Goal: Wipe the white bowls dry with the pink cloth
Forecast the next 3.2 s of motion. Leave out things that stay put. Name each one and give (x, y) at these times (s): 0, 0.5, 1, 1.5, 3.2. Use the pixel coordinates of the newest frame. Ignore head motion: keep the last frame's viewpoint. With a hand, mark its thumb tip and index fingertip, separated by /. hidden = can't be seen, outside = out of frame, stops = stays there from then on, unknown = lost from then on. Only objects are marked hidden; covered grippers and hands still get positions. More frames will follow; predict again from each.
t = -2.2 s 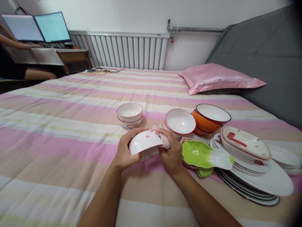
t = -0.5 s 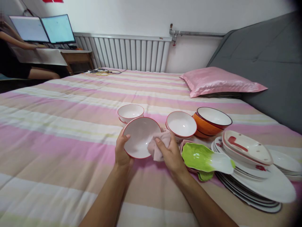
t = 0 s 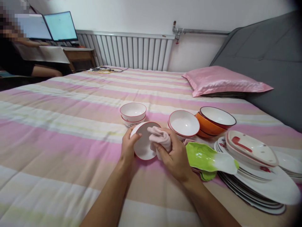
pink cloth: (159, 139) (154, 148) (151, 146) (151, 142) (143, 152)
left hand: (142, 133)/(142, 127) (144, 134)/(144, 128) (143, 134)/(143, 129) (141, 133)/(140, 129) (142, 134)/(141, 133)
right hand: (157, 143)/(158, 129) (154, 143)/(155, 130) (147, 152)/(149, 134) (157, 147)/(153, 132) (139, 170)/(136, 145)

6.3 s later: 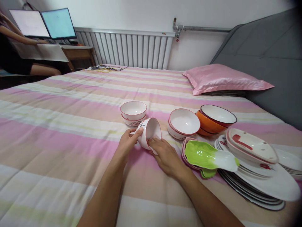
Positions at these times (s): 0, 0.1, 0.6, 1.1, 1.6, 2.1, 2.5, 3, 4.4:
white bowl with red rim: (149, 133) (150, 132) (155, 135) (152, 136) (151, 135) (152, 133) (155, 139) (152, 137) (155, 143)
pink cloth: (153, 148) (155, 147) (163, 155) (156, 159) (152, 149) (156, 145) (162, 155) (150, 155) (154, 163)
left hand: (143, 127)/(141, 131) (142, 127)/(144, 134) (143, 129)/(149, 130) (150, 138)/(150, 130) (143, 131)/(145, 128) (142, 128)/(146, 134) (144, 129)/(148, 133) (146, 131)/(148, 130) (150, 135)/(148, 147)
right hand: (153, 151)/(144, 142) (152, 149)/(145, 143) (156, 138)/(154, 137) (147, 149)/(145, 137) (155, 153)/(144, 143) (154, 149)/(146, 144) (153, 142)/(152, 139) (150, 157)/(142, 148) (146, 157)/(147, 155)

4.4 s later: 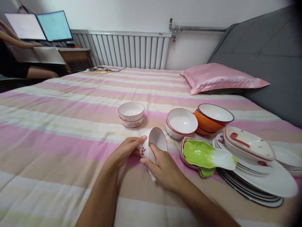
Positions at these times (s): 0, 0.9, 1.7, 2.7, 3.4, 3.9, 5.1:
white bowl with red rim: (153, 144) (152, 139) (152, 139) (150, 134) (154, 143) (151, 139) (151, 138)
pink cloth: (152, 164) (156, 155) (161, 154) (156, 148) (162, 152) (152, 156) (159, 154)
left hand: (147, 137)/(147, 148) (143, 130)/(146, 141) (153, 148)/(146, 137) (145, 133)/(146, 138) (150, 142)/(149, 133) (144, 134)/(146, 132) (143, 133)/(145, 137)
right hand: (144, 158)/(145, 156) (155, 158)/(147, 152) (150, 141)/(150, 143) (156, 150)/(144, 142) (149, 146)/(148, 138) (144, 160)/(142, 149) (149, 149)/(149, 151)

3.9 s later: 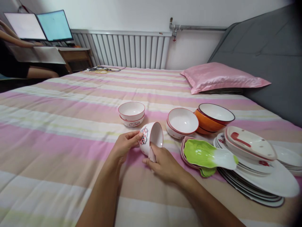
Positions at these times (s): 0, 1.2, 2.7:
pink cloth: (152, 155) (160, 154) (153, 153)
right hand: (144, 160)/(142, 148) (149, 148)/(149, 150) (154, 152)/(144, 142)

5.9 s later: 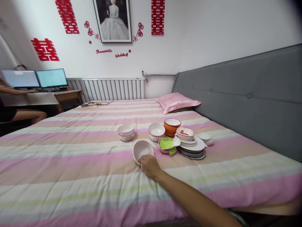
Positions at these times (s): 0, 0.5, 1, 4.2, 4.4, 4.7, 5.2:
white bowl with red rim: (143, 152) (143, 144) (142, 140) stops
pink cloth: (142, 166) (141, 155) (141, 150) stops
right hand: (142, 164)/(141, 164) (141, 154)/(139, 153) (140, 149)/(139, 148) stops

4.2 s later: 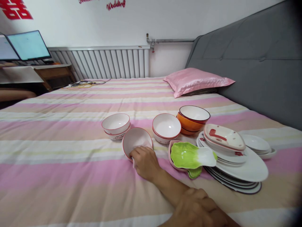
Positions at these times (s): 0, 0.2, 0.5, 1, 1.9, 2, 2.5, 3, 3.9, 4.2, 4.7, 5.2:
white bowl with red rim: (137, 143) (137, 143) (138, 143) (137, 145) (137, 149) (137, 149) (136, 148) (135, 149) (131, 212) (133, 208) (135, 205) (137, 201)
pink cloth: (134, 162) (133, 162) (134, 162) (133, 164) (132, 167) (132, 167) (133, 168) (134, 168) hidden hidden hidden hidden

